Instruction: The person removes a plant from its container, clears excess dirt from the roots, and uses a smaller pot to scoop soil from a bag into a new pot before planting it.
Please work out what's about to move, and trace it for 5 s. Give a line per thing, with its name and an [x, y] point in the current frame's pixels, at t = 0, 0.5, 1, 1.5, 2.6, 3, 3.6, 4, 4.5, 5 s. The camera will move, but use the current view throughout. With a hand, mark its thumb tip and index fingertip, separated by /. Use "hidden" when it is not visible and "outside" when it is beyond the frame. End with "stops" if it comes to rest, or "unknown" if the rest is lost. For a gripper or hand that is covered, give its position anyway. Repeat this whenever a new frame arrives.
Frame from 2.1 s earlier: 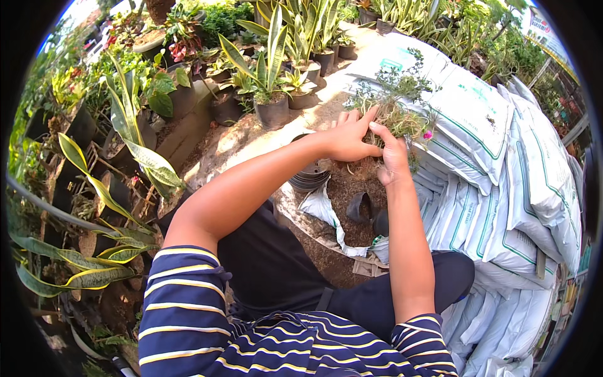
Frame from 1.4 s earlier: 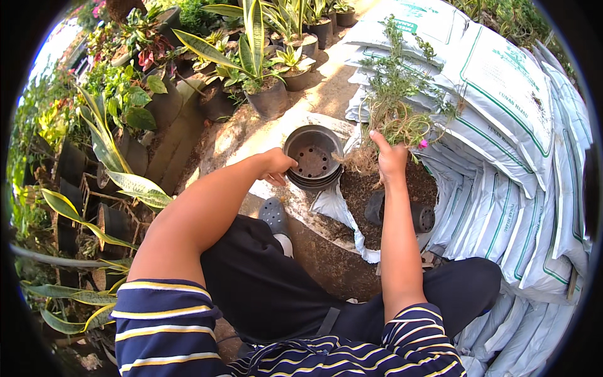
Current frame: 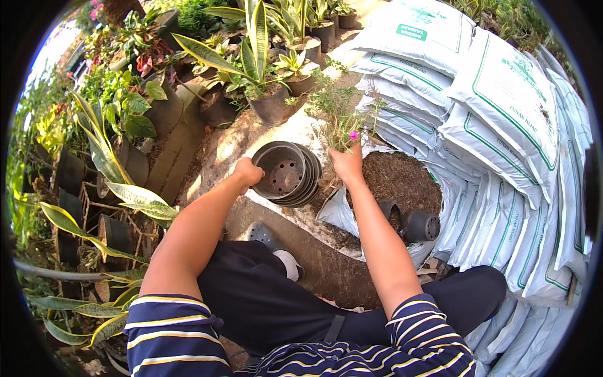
leafy green plant clump: [339, 111] [352, 126] [333, 137] [333, 137] [328, 136] [338, 143] [349, 145] [347, 161] [383, 185] [383, 185]
stack of black plastic pots: [285, 173] [280, 170] [283, 175] [290, 197] [299, 201] stops
small sprig with pink flower: [352, 135] [362, 135] [357, 141] [357, 141] [360, 129] [362, 124] [375, 122] [389, 110] [385, 116] [409, 140]
left hand: [265, 172]/[260, 168] [259, 167]/[252, 162] [264, 173]/[260, 168] [275, 187]/[271, 176] [324, 153]/[324, 142] [354, 146]/[351, 125] [334, 139]/[330, 137] [355, 129]/[349, 120] [389, 119]/[386, 121] [411, 156]/[414, 135]
right hand: [330, 146]/[340, 137] [346, 151]/[374, 140] [320, 181]/[316, 184] [323, 196]/[322, 203] [352, 151]/[355, 140] [365, 134]/[364, 125] [391, 124]/[391, 120] [398, 120]/[397, 110] [384, 137]/[379, 137] [431, 171]/[430, 156]

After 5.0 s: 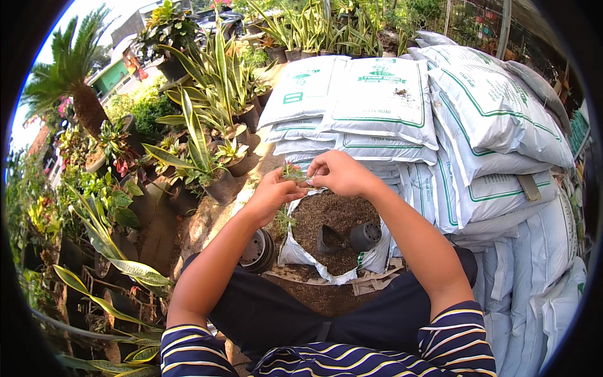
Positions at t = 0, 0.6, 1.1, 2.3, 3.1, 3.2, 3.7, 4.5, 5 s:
small sprig with pink flower: [295, 174] [364, 211] [353, 239] [348, 236] [344, 234] [344, 219] [344, 221] [341, 228] [330, 237]
left hand: [297, 183]/[299, 170] [323, 226]/[322, 219] [330, 248]/[328, 234] [338, 229]/[337, 228] [333, 225]/[331, 228] [337, 230]/[335, 230] [338, 232]/[337, 234] [332, 238]/[334, 232] [315, 257]/[319, 243]
right hand: [314, 185]/[314, 177] [373, 229]/[374, 216] [358, 237]/[355, 232] [346, 228]/[343, 228] [338, 227]/[336, 226] [345, 221]/[345, 220] [345, 221]/[342, 219] [347, 227]/[347, 225] [336, 238]/[336, 233]

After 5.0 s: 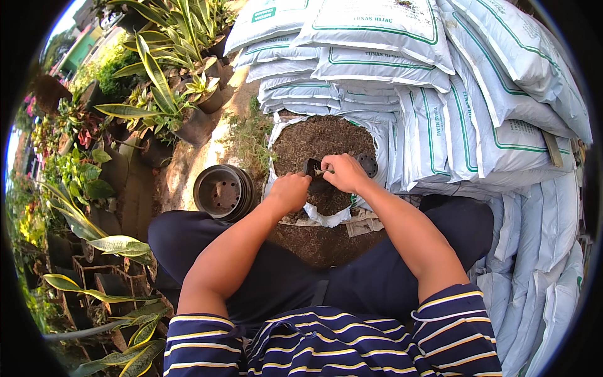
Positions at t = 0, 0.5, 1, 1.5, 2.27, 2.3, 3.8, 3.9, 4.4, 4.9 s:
soft black planting bag: [316, 176] [306, 172] [292, 179] [292, 176] [293, 177] [293, 176] [316, 174] [316, 172] [312, 176] [303, 185]
small black plastic pot: [367, 166] [367, 166] [367, 166] [367, 166] [367, 166] [367, 166] [355, 170] [356, 171] [354, 171] [361, 168]
left hand: [304, 197]/[307, 180] [301, 196]/[301, 183] [301, 196]/[302, 187] [298, 193]/[299, 184] [300, 194]/[305, 175] [300, 193]/[305, 174] [308, 190]/[316, 172] [310, 189]/[317, 170] [311, 188]/[313, 167] [305, 195]/[314, 182]
right hand: [327, 174]/[327, 168] [324, 175]/[323, 173] [327, 189]/[326, 168] [324, 188]/[323, 172] [331, 184]/[324, 174] [332, 185]/[323, 173] [364, 177]/[363, 151] [367, 183]/[363, 153] [355, 190]/[353, 163] [329, 167]/[337, 164]

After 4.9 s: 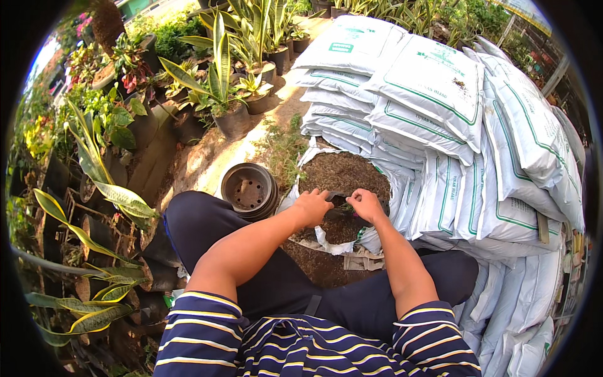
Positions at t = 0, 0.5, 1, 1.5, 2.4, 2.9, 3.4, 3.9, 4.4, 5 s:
soft black planting bag: [337, 205] [341, 205] [338, 196] [333, 198] [337, 196] [337, 200] [337, 193] [337, 196] [340, 187] [341, 196]
small black plastic pot: [373, 210] [380, 208] [380, 208] [380, 208] [378, 209] [377, 209] [374, 190] [380, 192] [381, 199] [387, 178]
left hand: [319, 218]/[330, 209] [323, 220]/[331, 213] [317, 212]/[321, 200] [316, 211]/[325, 196] [325, 217]/[327, 210] [321, 216]/[326, 209] [321, 213]/[328, 199] [319, 216]/[328, 204] [327, 206]/[335, 197] [325, 212]/[333, 201]
right hand: [347, 200]/[353, 200] [346, 200]/[348, 202] [350, 192]/[349, 197] [344, 201]/[345, 205] [355, 200]/[358, 197] [360, 217]/[362, 202] [364, 195]/[385, 183] [369, 197]/[388, 189] [390, 199]/[393, 199] [401, 174]/[397, 178]

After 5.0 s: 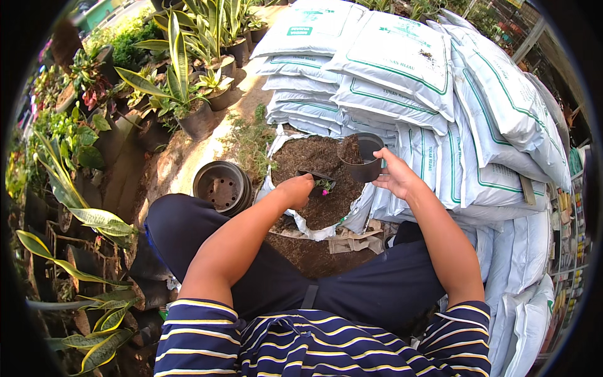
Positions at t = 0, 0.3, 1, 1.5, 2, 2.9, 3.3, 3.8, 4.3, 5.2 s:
small black plastic pot: [362, 156] [349, 159] [337, 182] [335, 175] [331, 173] [331, 169] [329, 167] [330, 165] [332, 164] [324, 162]
right hand: [375, 151]/[372, 155] [364, 154]/[361, 159] [338, 181]/[353, 171] [333, 175]/[350, 163] [328, 174]/[347, 156] [328, 176]/[346, 152] [326, 177]/[343, 152] [327, 176]/[344, 152] [327, 176]/[344, 151] [322, 179]/[336, 148]

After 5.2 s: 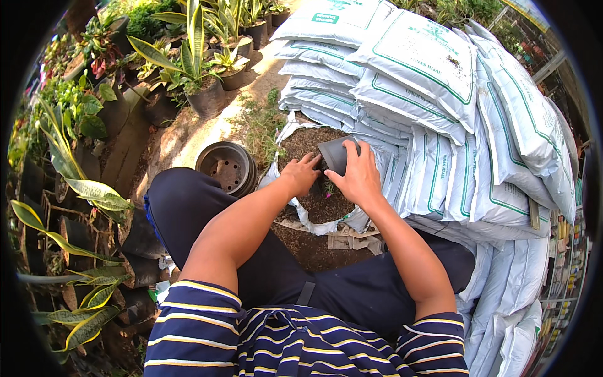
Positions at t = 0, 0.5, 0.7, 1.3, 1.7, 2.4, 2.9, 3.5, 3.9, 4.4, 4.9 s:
soft black planting bag: [319, 179] [320, 176] [321, 178] [319, 179] [316, 176] [310, 168] [313, 179] [315, 182] [317, 182] stops
small black plastic pot: [336, 156] [345, 172] [346, 171] [342, 185] [357, 187] [365, 187] [365, 187] [365, 187] [365, 187] [360, 186] [347, 194]
left hand: [301, 189]/[317, 172] [299, 187]/[309, 171] [301, 190]/[311, 176] [298, 189]/[309, 174] [293, 188]/[304, 176] [292, 172]/[297, 171] [297, 192]/[305, 181] [301, 191]/[309, 172] stops
right hand: [331, 172]/[350, 143] [342, 178]/[359, 160] [339, 182]/[351, 166] [340, 184]/[345, 170] [327, 184]/[330, 179] [323, 165]/[328, 171] [326, 185]/[329, 184] [326, 198]/[317, 184] [325, 200]/[320, 182] [363, 186]/[378, 176] [341, 189]/[354, 179]

